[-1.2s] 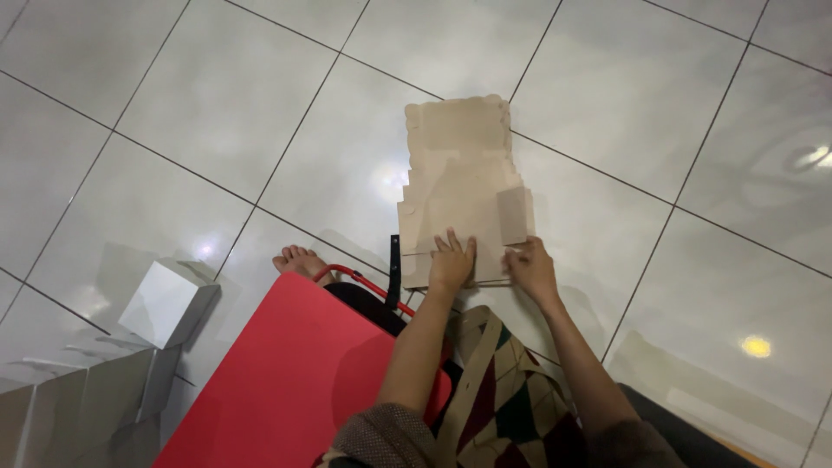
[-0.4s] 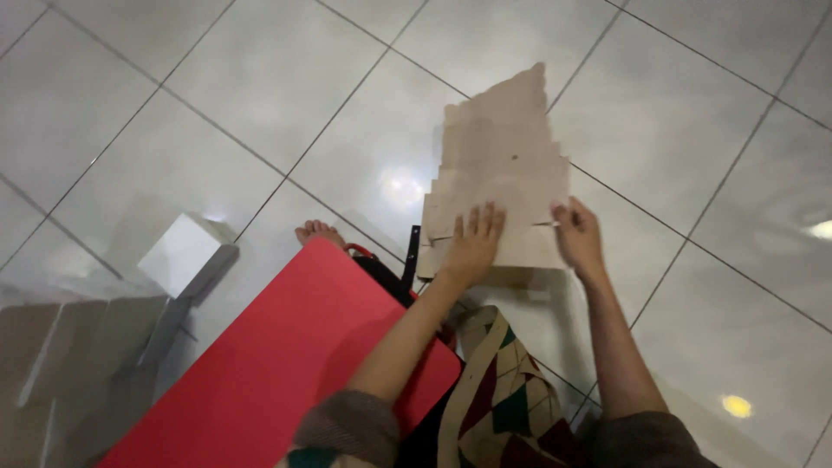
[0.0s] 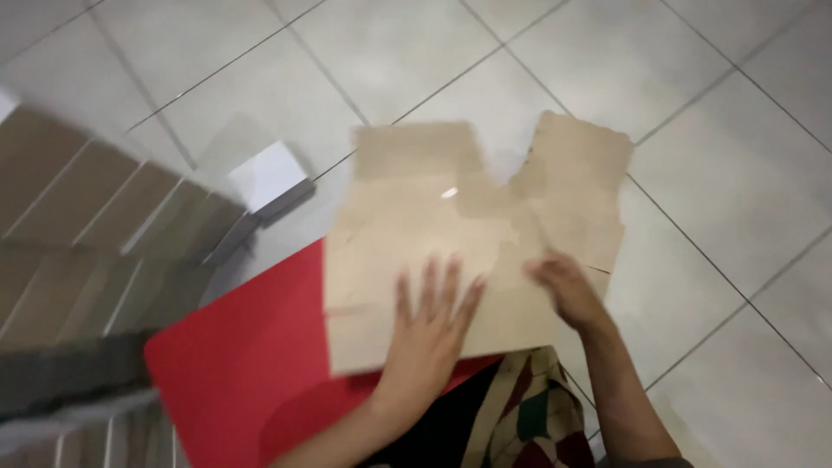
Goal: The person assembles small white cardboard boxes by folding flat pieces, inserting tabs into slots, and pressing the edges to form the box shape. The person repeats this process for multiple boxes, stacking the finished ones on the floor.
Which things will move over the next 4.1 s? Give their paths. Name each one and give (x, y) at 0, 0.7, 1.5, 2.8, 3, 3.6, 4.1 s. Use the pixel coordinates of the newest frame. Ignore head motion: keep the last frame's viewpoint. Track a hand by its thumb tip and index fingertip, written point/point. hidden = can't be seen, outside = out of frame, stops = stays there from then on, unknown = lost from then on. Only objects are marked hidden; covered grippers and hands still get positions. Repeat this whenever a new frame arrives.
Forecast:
flat cardboard box blank, brown and white: (429, 254) (338, 292) (334, 293) (353, 325) (354, 324) (352, 317) (356, 325)
left hand: (438, 325)/(483, 277) (373, 373)/(367, 349) (350, 394)/(323, 358) (352, 333)/(348, 298) (331, 320)/(317, 291) (324, 286)/(331, 263) (338, 309)/(308, 276)
right hand: (527, 264)/(522, 278) (411, 348)/(402, 331) (387, 352)/(387, 313) (364, 322)/(351, 291) (371, 304)/(363, 276) (360, 281)/(346, 261) (355, 293)/(349, 266)

